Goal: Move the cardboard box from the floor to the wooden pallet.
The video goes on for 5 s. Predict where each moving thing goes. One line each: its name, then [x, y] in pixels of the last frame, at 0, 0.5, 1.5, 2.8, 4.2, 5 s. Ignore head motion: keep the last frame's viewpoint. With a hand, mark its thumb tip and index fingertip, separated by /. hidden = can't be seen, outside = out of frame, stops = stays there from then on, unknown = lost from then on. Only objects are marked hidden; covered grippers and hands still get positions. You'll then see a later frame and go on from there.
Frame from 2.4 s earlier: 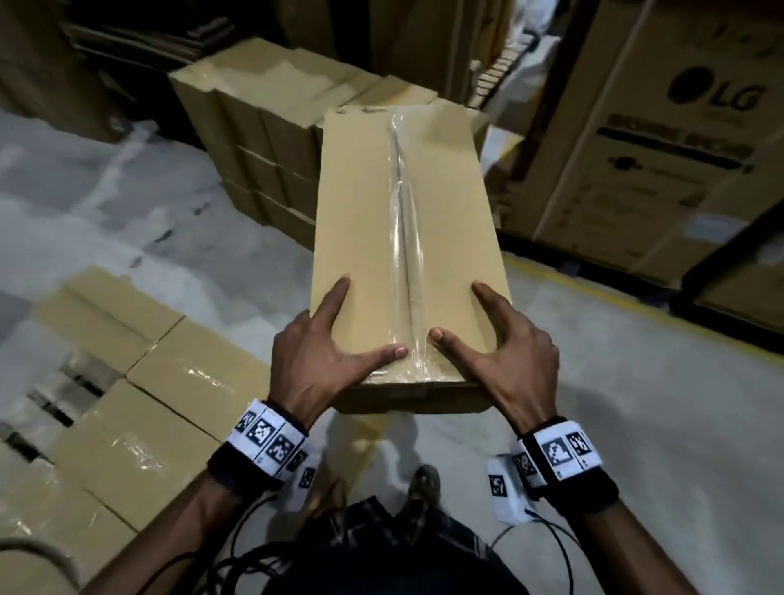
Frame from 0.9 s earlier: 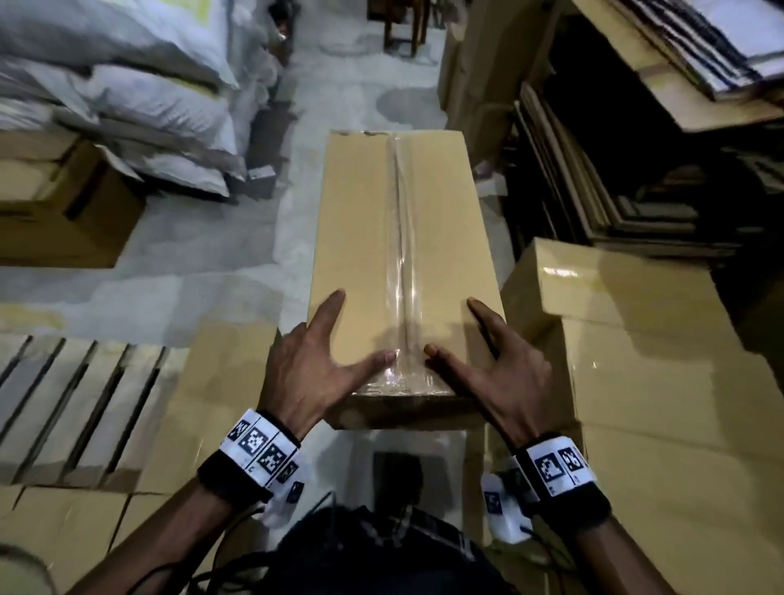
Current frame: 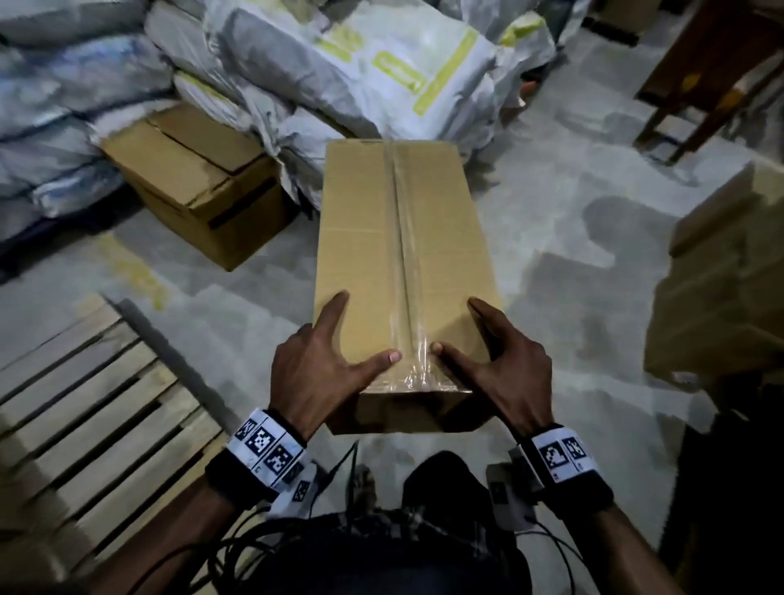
cardboard box with wrinkled clear tape: [404, 272] [323, 110] [37, 227] [129, 421] [114, 445] [96, 464]
left hand: [398, 351]/[343, 289] [342, 198]/[268, 193] [144, 260]/[98, 320] [212, 396]/[203, 427] [236, 412]/[195, 453] [228, 433]/[179, 472]
right hand: [435, 345]/[469, 298] [359, 176]/[353, 150] [138, 235]/[96, 226] [192, 377]/[167, 386] [197, 377]/[148, 406] [182, 389]/[133, 421]

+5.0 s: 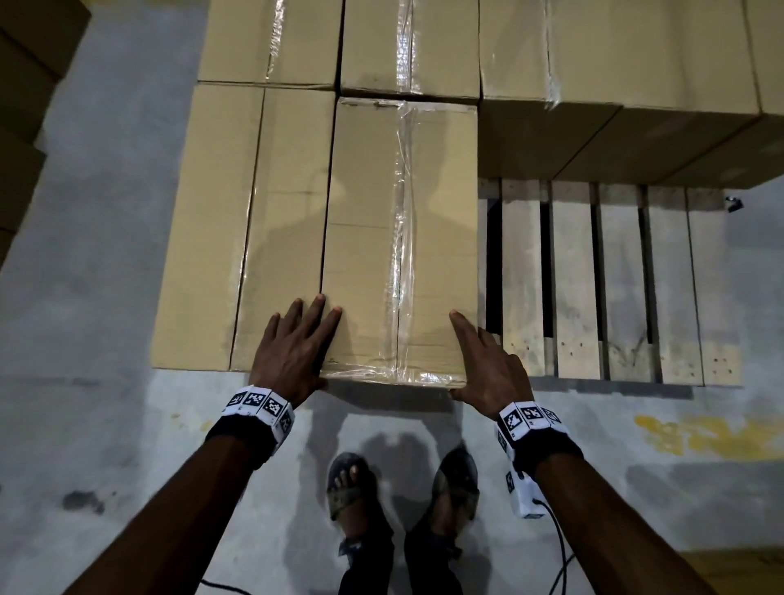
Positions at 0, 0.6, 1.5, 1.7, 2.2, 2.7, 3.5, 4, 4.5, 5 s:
cardboard box with wrinkled clear tape: [402, 243] [404, 244] [405, 235] [405, 235] [405, 231] [423, 210] stops
left hand: [324, 394]/[332, 308] [318, 400]/[335, 315] [327, 388]/[336, 308] [321, 396]/[336, 306] [324, 396]/[323, 304] [303, 406]/[304, 320] unknown
right hand: [450, 394]/[457, 311] [459, 397]/[458, 314] [461, 390]/[461, 311] [456, 391]/[459, 311] [454, 390]/[459, 308] [467, 400]/[484, 321] outside/[592, 577] unknown

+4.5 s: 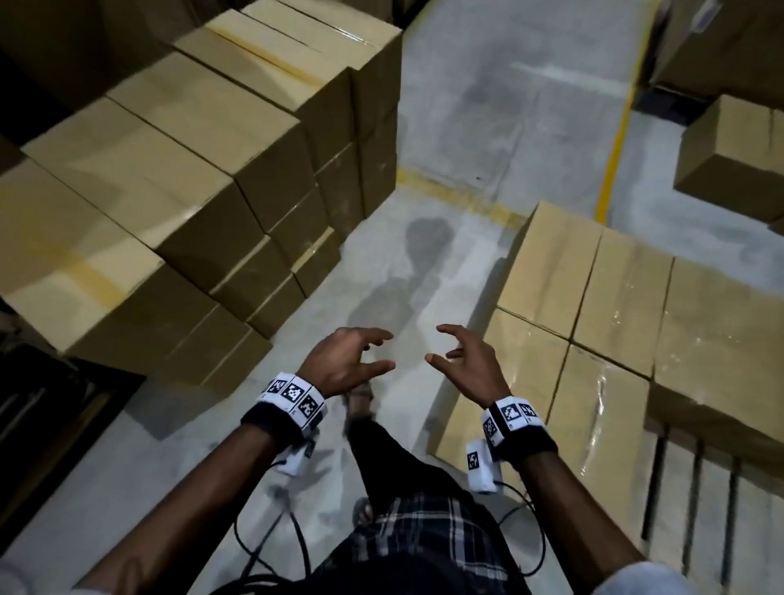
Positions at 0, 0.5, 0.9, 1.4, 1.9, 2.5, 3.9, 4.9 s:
left hand: [394, 363]/[391, 334] [435, 164]/[431, 149] [496, 76]/[499, 51] outside outside outside outside outside
right hand: [428, 356]/[438, 329] [433, 172]/[445, 161] [501, 79]/[512, 73] [603, 14]/[614, 14] outside outside outside outside

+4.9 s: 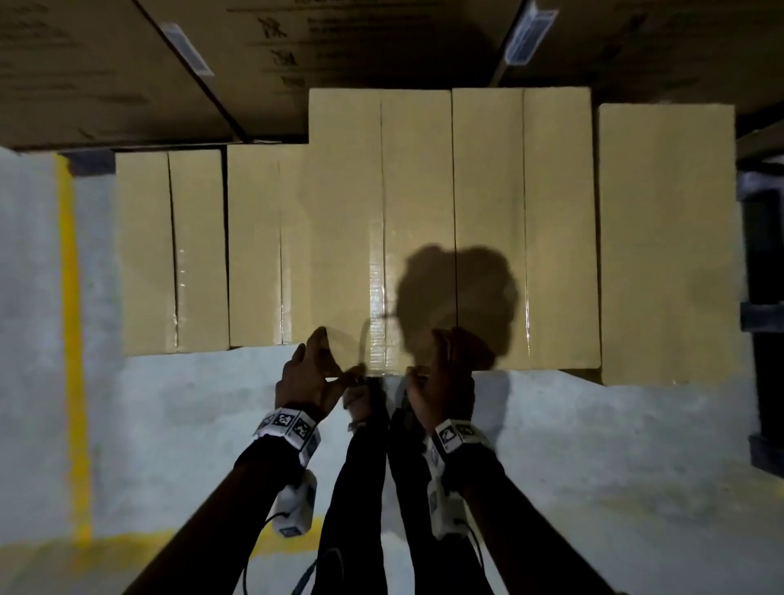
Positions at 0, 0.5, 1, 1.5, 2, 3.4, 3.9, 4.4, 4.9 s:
cardboard box with smooth clear tape: [381, 231] [368, 228] [365, 225] [352, 211] [188, 64] hidden hidden hidden hidden
left hand: [362, 368]/[320, 328] [351, 363]/[307, 314] [349, 341]/[304, 289] [334, 323]/[275, 265] [85, 483]/outside unknown
right hand: [411, 374]/[433, 334] [392, 337]/[428, 301] [380, 344]/[414, 296] [354, 336]/[401, 269] [217, 482]/[375, 148] unknown

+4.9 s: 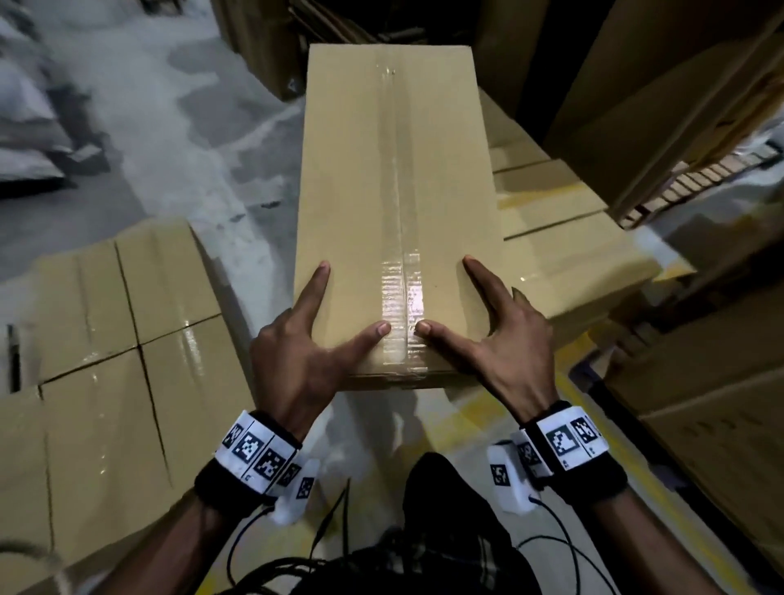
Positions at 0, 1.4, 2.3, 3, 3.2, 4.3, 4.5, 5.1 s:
cardboard box with smooth clear tape: [398, 211] outside outside outside outside outside outside outside
left hand: [385, 323]/[324, 257] outside outside outside outside outside outside outside
right hand: [422, 323]/[474, 254] outside outside outside outside outside outside outside

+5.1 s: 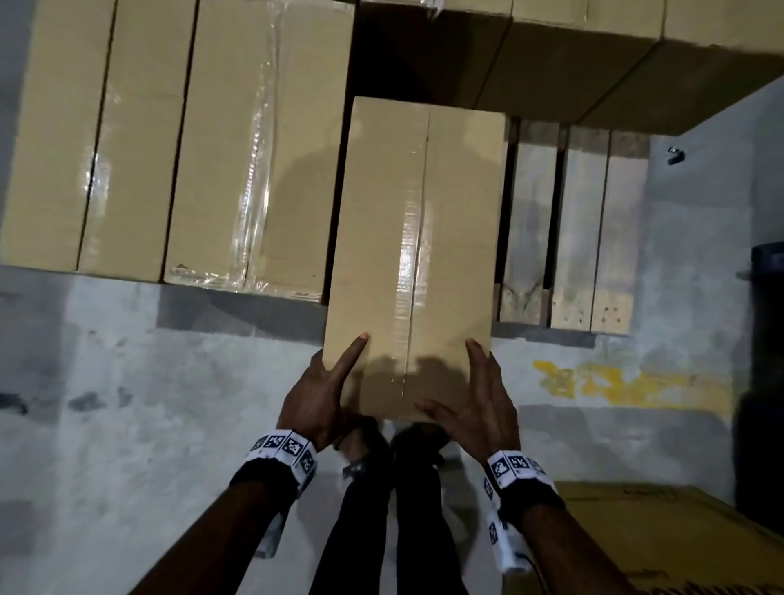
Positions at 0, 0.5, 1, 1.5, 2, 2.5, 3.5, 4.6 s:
cardboard box with smooth clear tape: [416, 255] [412, 257] [413, 214] [418, 176] [418, 168] stops
left hand: [363, 420]/[361, 334] [347, 425]/[344, 343] [357, 372]/[350, 289] [356, 325]/[356, 244] [329, 304]/[363, 227] [330, 318]/[362, 233] [326, 317]/[357, 236] [293, 375]/[268, 302]
right hand: [421, 401]/[471, 338] [436, 422]/[458, 339] [438, 377]/[462, 291] [438, 337]/[468, 249] [440, 329]/[468, 241] [444, 329]/[469, 240] [446, 329]/[469, 242] [458, 325]/[500, 256]

